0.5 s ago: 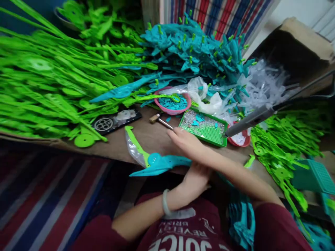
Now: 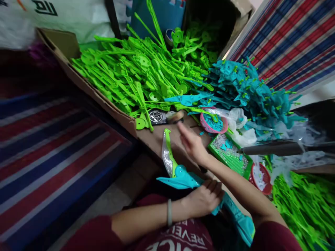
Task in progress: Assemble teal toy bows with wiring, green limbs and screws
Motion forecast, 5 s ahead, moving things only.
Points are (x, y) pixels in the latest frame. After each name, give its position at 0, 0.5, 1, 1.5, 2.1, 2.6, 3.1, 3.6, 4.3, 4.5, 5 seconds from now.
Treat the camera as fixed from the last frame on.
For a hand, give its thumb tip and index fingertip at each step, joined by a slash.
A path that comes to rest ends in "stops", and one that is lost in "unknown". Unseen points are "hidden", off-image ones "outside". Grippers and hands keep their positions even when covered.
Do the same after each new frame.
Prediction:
assembled teal toy bow with green limbs: (216, 193) (219, 200) (216, 194) (226, 200) (225, 199) (221, 197) (219, 196) (231, 198) (224, 194) stops
small hammer with black grip: (189, 139) (199, 159) (261, 197) outside (284, 237) (285, 243) (286, 249) outside stops
left hand: (218, 202)/(223, 193) (218, 201)/(224, 192) (219, 206)/(226, 192) (218, 206)/(236, 197) (221, 210)/(235, 194) (221, 204)/(225, 191) (220, 204)/(224, 190) (229, 219)/(237, 203) (228, 209)/(231, 194) stops
right hand: (182, 140)/(177, 125) (199, 164)/(189, 153) (264, 206)/(257, 184) outside/(284, 238) (284, 228)/(281, 216) (261, 178)/(257, 174) (267, 177)/(263, 174) (264, 228)/(259, 228) (245, 211)/(240, 212) (244, 210)/(238, 211) (242, 211)/(237, 212)

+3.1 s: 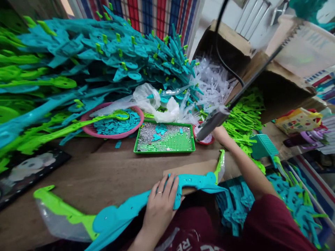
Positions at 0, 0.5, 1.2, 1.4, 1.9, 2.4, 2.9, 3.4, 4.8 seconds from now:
assembled teal toy bow with green limbs: (177, 187) (184, 182) (178, 183) (177, 183) (176, 183) (177, 183) (179, 188) (180, 186) (176, 189)
left hand: (181, 192)/(179, 178) (193, 198)/(191, 180) (190, 188)/(186, 174) (190, 187)/(186, 175) (189, 187)/(185, 176) (190, 189)/(186, 176) (181, 196)/(185, 181) (190, 192)/(181, 175) (119, 247)/(121, 221)
right hand: (209, 128)/(206, 128) (217, 177)/(215, 179) (200, 178)/(199, 182) (199, 178)/(198, 182) (199, 180)/(197, 183) (197, 181)/(194, 183) (231, 195)/(229, 184) (222, 186)/(219, 179) (208, 188)/(206, 172)

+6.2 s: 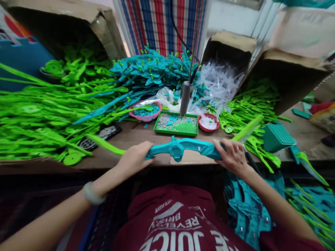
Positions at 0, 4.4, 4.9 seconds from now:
teal bow half shell with wiring: hidden (276, 214) outside
right hand: (215, 153)/(211, 139) (283, 236)/(283, 238) outside

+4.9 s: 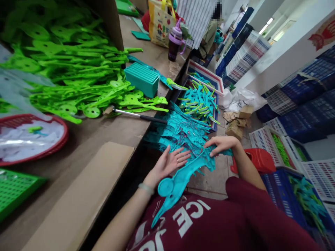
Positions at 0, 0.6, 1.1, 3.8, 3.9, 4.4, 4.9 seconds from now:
teal bow half shell with wiring: (204, 160) (173, 155) (62, 215) outside stops
left hand: (172, 144)/(184, 149) (141, 206)/(143, 201) unknown
right hand: (211, 157)/(204, 154) (173, 157)/(161, 150) (35, 215)/outside unknown

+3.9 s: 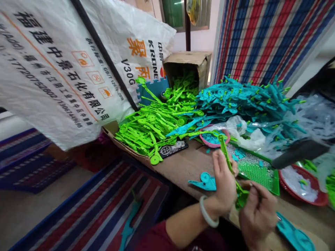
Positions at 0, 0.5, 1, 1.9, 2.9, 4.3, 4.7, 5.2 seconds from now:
green bow limb with round end: (231, 169) (239, 172) (239, 179) (227, 163) (245, 195) (247, 191) (248, 193) (253, 200)
left hand: (221, 150)/(226, 152) (236, 190)/(237, 182) (234, 191)/(236, 188) (222, 177)/(225, 172) (244, 198)/(246, 200) (241, 202)/(242, 192) (243, 205)/(246, 195) (247, 210)/(250, 217)
right hand: (252, 190)/(252, 180) (244, 186)/(242, 186) (236, 189)/(240, 194) (241, 188)/(237, 174) (254, 189)/(253, 194) (256, 201)/(249, 197) (252, 199)/(248, 198) (255, 206)/(257, 205)

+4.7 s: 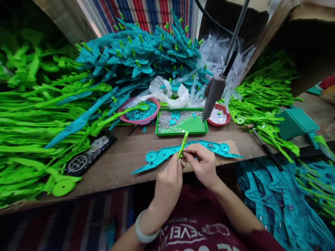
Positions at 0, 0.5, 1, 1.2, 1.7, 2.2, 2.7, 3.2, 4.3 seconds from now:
teal bow half shell with wiring: (187, 150) (187, 150) (187, 150) (187, 153) (199, 153) (198, 152) (198, 152) (195, 152) (202, 153)
green bow limb with round end: (182, 150) (188, 152) (171, 153) (117, 151) (146, 162) (139, 171) (141, 163) (146, 163) (150, 163)
left hand: (181, 162)/(182, 153) (186, 164)/(190, 166) (173, 157)/(173, 159) (130, 150)/(128, 152) (148, 160)/(149, 165) (144, 167)/(144, 171) (145, 160)/(144, 163) (148, 172)/(138, 165) (154, 171)/(157, 168)
right hand: (186, 153)/(182, 154) (189, 156)/(191, 154) (167, 152)/(169, 150) (164, 157)/(161, 149) (178, 161)/(175, 155) (167, 172)/(164, 170) (169, 170)/(167, 159) (161, 174)/(159, 169) (168, 166)/(173, 168)

